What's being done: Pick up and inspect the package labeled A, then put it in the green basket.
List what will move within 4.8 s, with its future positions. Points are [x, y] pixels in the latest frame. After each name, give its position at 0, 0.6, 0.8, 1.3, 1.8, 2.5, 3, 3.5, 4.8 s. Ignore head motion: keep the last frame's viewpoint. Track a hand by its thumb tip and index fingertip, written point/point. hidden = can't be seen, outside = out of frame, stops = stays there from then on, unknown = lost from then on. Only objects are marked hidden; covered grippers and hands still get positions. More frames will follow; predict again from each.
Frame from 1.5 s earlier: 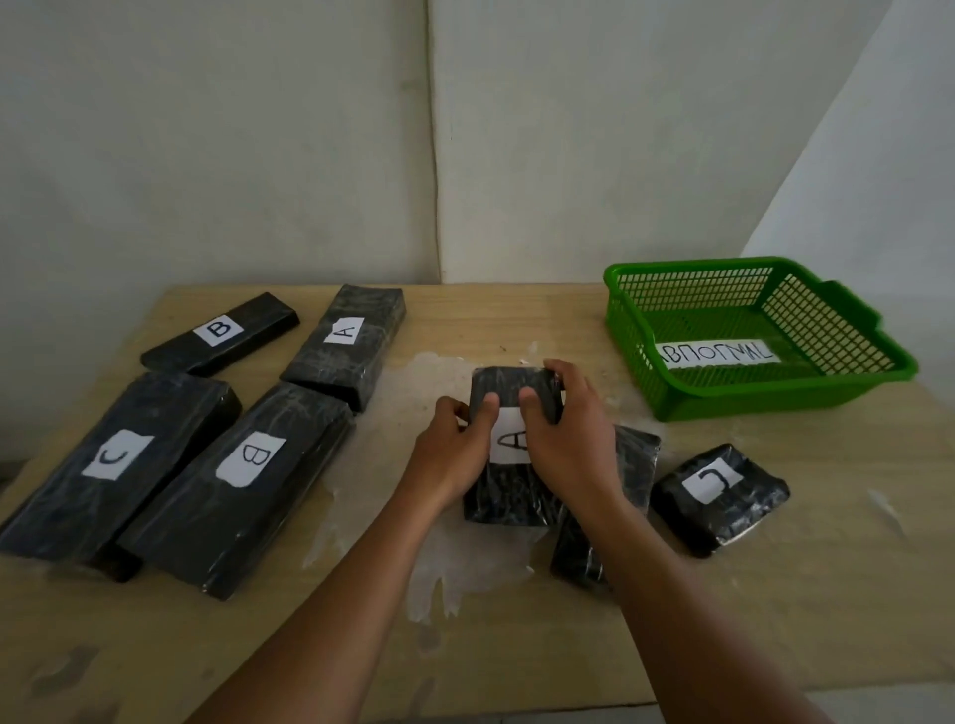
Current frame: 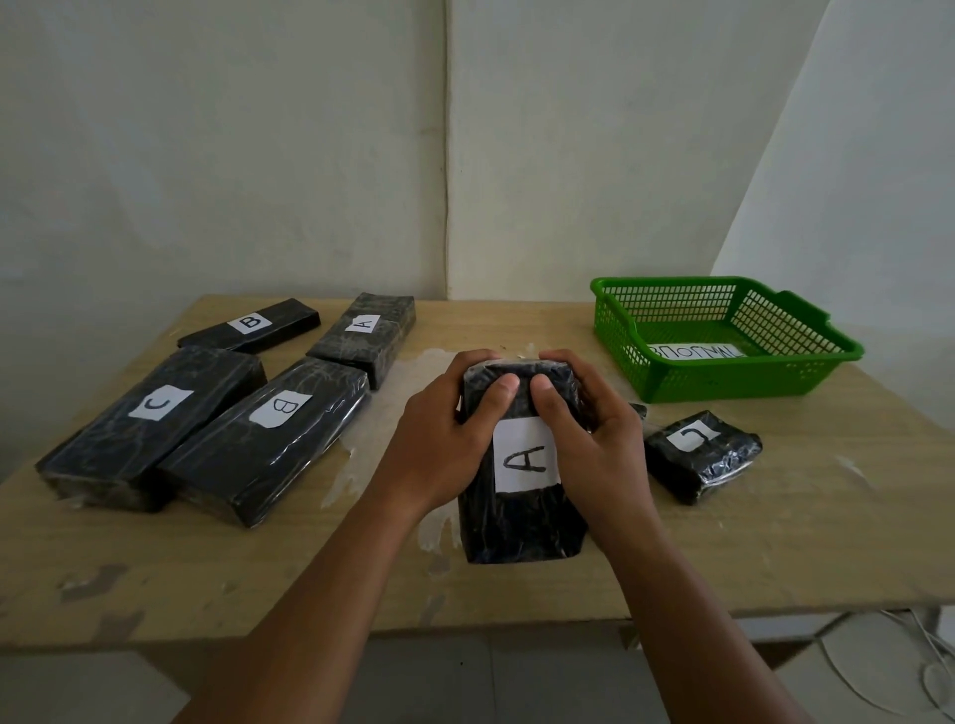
thick black wrapped package labeled A: [521, 460] [538, 441] [556, 420] [529, 405] [530, 419] [525, 449] [528, 429] [520, 411] [510, 383]
left hand: [505, 376]/[504, 362] [528, 380]/[490, 328] [525, 416]/[514, 381] [487, 394]/[454, 378] [500, 363]/[485, 320] [491, 368]/[493, 343] [483, 358]/[489, 346] [495, 361]/[505, 350] [494, 354]/[481, 357]
right hand: [540, 382]/[537, 360] [572, 377]/[563, 356] [603, 365]/[624, 329] [586, 379]/[610, 391] [547, 375]/[546, 371] [547, 364]/[546, 383] [555, 367]/[544, 362] [567, 344]/[551, 319] [536, 370]/[540, 364]

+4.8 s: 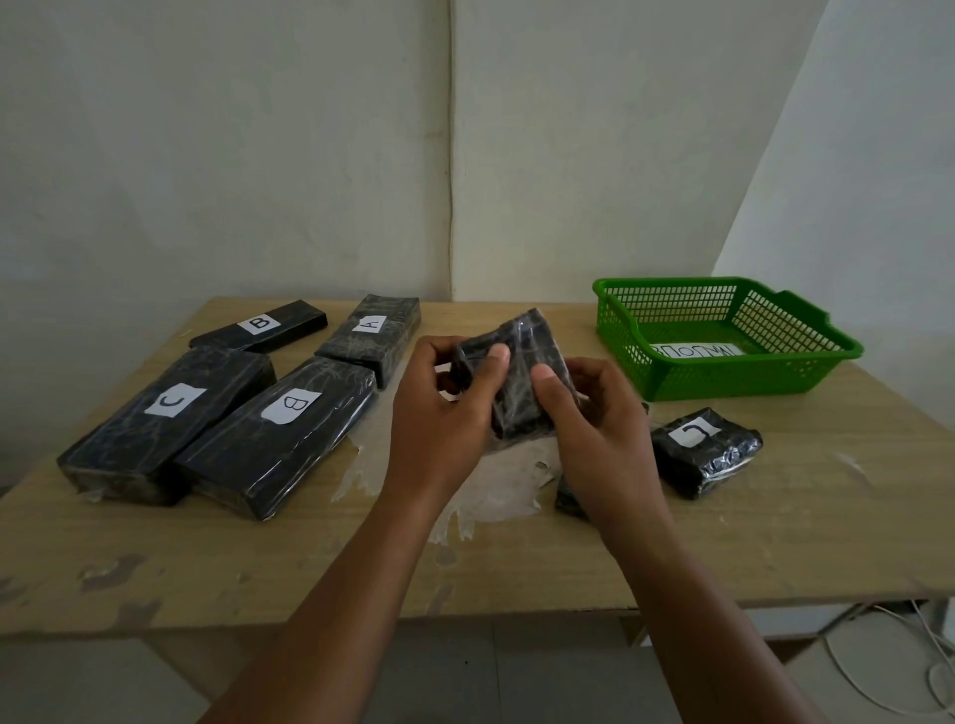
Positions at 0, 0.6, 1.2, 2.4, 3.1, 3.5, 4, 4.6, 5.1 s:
thick black wrapped package labeled A: [515, 378] [512, 393] [532, 422] [537, 395] [544, 443] [558, 415] [526, 370] [530, 369] [530, 441]
left hand: [499, 349]/[487, 353] [515, 364]/[480, 355] [531, 372]/[530, 357] [521, 382]/[506, 315] [532, 354]/[527, 337] [540, 383]/[511, 321] [504, 354]/[455, 347] [496, 339]/[459, 317] [526, 353]/[526, 341]
right hand: [540, 364]/[544, 359] [545, 362]/[556, 348] [543, 374]/[537, 377] [557, 376]/[615, 305] [571, 360]/[580, 344] [596, 351]/[616, 341] [566, 372]/[621, 345] [543, 392]/[577, 372] [559, 354]/[566, 326]

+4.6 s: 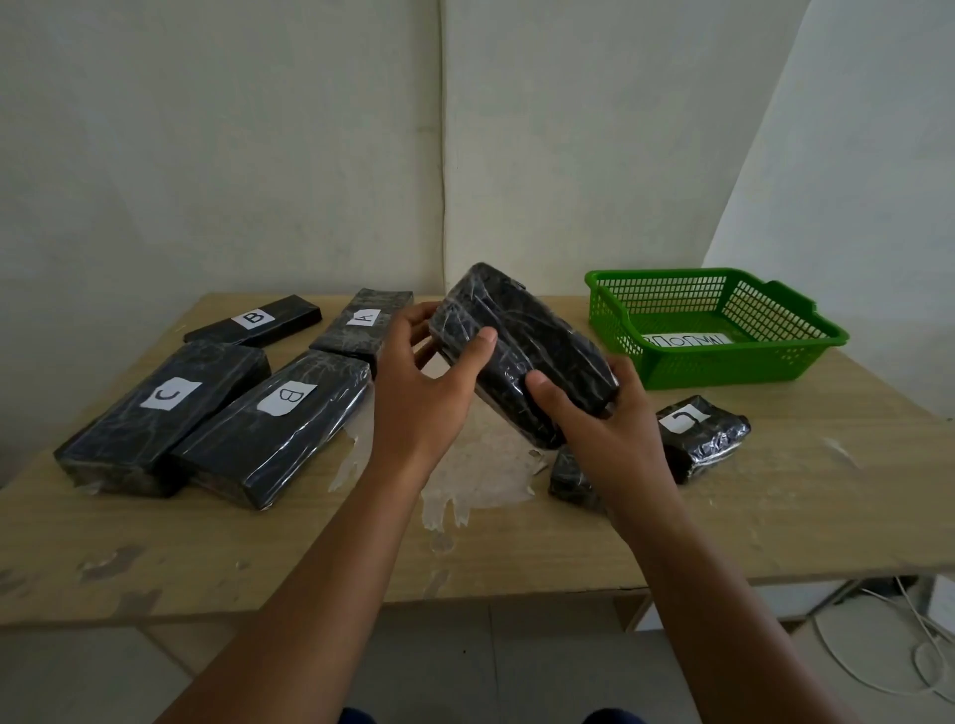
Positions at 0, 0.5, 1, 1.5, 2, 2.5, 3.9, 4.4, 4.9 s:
thick black wrapped package labeled A: [522, 355] [523, 425] [527, 404] [514, 407] [516, 410] [520, 409] [546, 395] [542, 423] [549, 413]
left hand: [489, 327]/[452, 306] [518, 339]/[517, 328] [527, 342]/[502, 305] [488, 348]/[504, 336] [508, 356]/[511, 355] [528, 371]/[510, 325] [525, 348]/[511, 364] [530, 336]/[522, 300] [533, 351]/[505, 300]
right hand: [535, 378]/[568, 358] [550, 340]/[556, 313] [569, 353]/[569, 313] [565, 349]/[551, 350] [537, 360]/[530, 335] [547, 361]/[537, 360] [638, 324]/[617, 323] [575, 342]/[568, 327] [581, 328]/[579, 317]

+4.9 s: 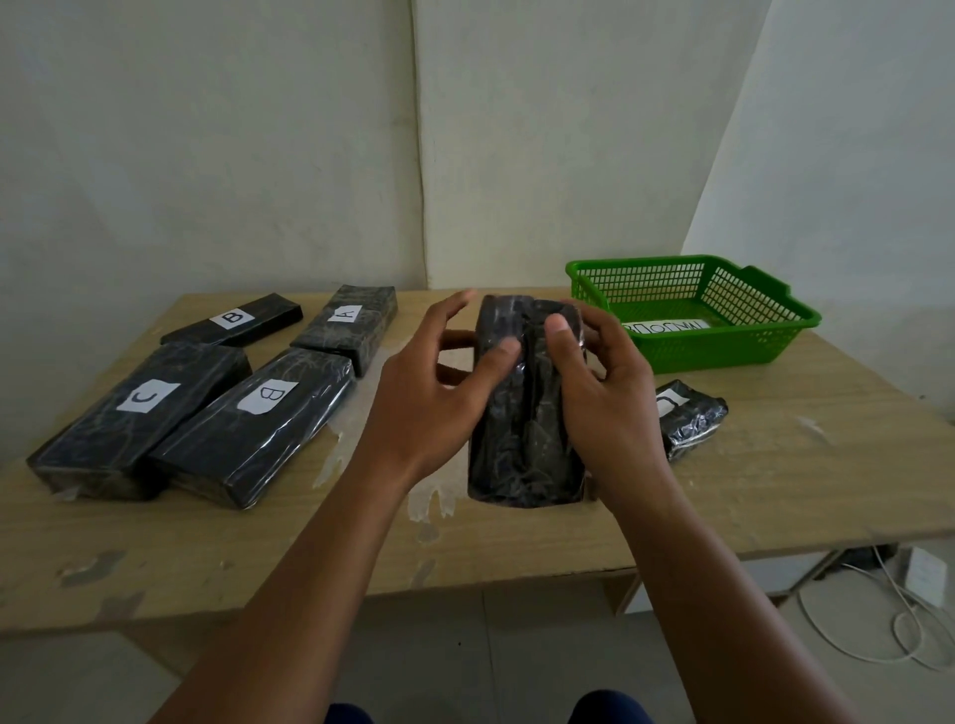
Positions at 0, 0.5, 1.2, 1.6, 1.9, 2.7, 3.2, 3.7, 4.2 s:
thick black wrapped package labeled A: [527, 400] [502, 388] [518, 370] [508, 437] [516, 423] [505, 401] [507, 408] [516, 404] [499, 408]
left hand: [508, 339]/[480, 289] [495, 352]/[428, 277] [484, 356]/[465, 347] [520, 355]/[519, 317] [518, 353]/[512, 324] [495, 333]/[477, 309] [490, 329]/[477, 332] [497, 339]/[467, 322] [493, 351]/[471, 308]
right hand: [555, 314]/[554, 304] [504, 402]/[533, 311] [546, 358]/[596, 325] [526, 373]/[539, 331] [535, 367]/[549, 326] [571, 329]/[551, 312] [539, 348]/[547, 317] [526, 345]/[540, 334] [509, 393]/[526, 367]

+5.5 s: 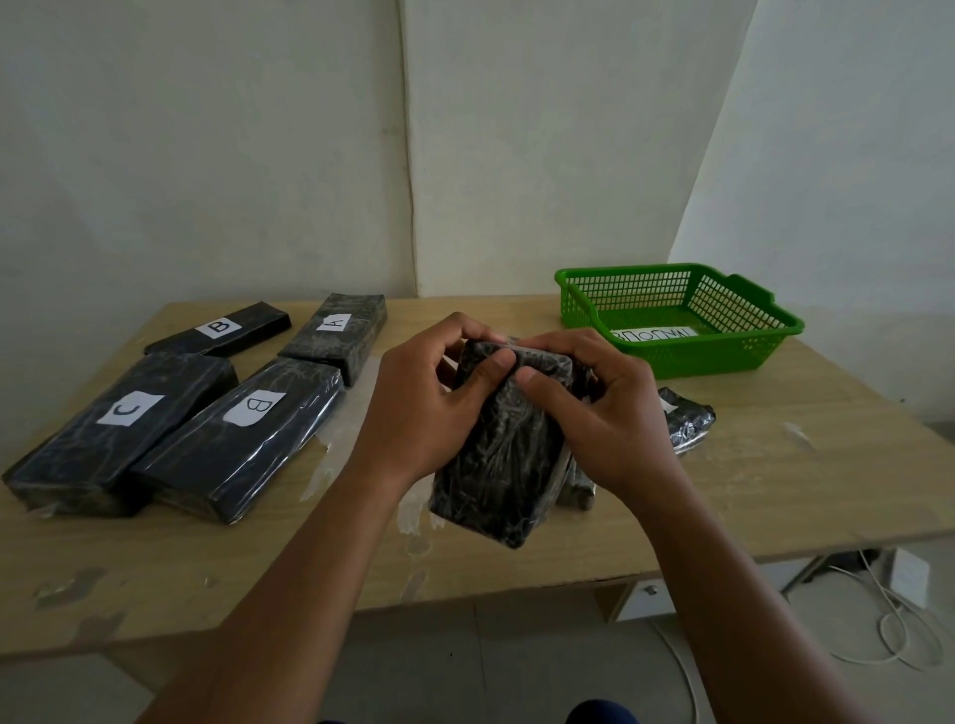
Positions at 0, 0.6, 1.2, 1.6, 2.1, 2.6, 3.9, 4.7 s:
thick black wrapped package labeled A: [507, 442] [534, 391] [510, 376] [505, 350] [531, 385] [545, 342] [625, 255] [671, 289]
left hand: [505, 350]/[503, 345] [499, 347]/[500, 353] [497, 364]/[484, 333] [474, 357]/[433, 309] [537, 353]/[513, 284] [530, 319]/[490, 309] [619, 283]/[573, 228] [666, 307]/[633, 263]
right hand: [520, 375]/[522, 354] [592, 355]/[585, 342] [559, 356]/[569, 335] [561, 367]/[571, 327] [572, 320]/[578, 325] [585, 325]/[577, 333] [696, 339]/[697, 349] [698, 390]/[737, 354]

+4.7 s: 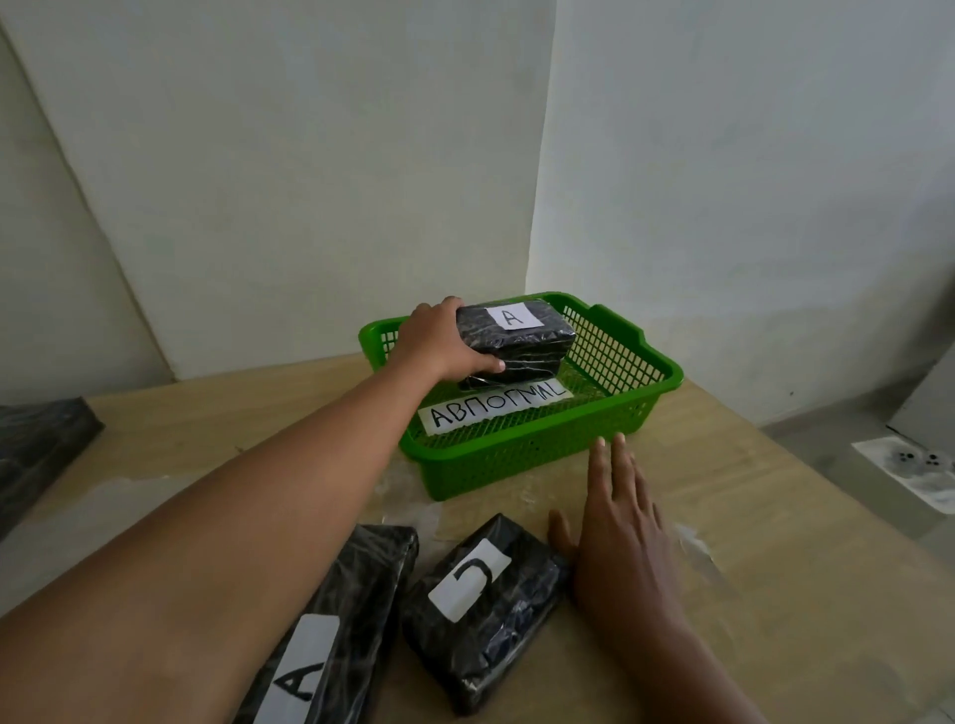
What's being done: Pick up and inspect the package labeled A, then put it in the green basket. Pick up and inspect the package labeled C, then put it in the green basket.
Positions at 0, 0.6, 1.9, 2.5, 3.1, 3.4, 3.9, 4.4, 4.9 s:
thick black wrapped package labeled A: [513, 339] [521, 336] [534, 339] [523, 346] stops
small black wrapped package labeled C: [486, 611] [486, 611] [486, 611] [486, 611] [480, 631] [490, 657] outside hidden hidden
left hand: [508, 368]/[463, 307] [512, 352]/[471, 311] [517, 386]/[476, 310] [468, 329]/[456, 317] [491, 571]/[468, 527] [481, 567]/[465, 546] outside/[316, 630] outside outside
right hand: [556, 498]/[602, 433] [556, 506]/[567, 474] [551, 507]/[564, 479] [560, 524]/[572, 496] [542, 585]/[540, 603] [537, 586]/[554, 573] outside/[442, 691] unknown

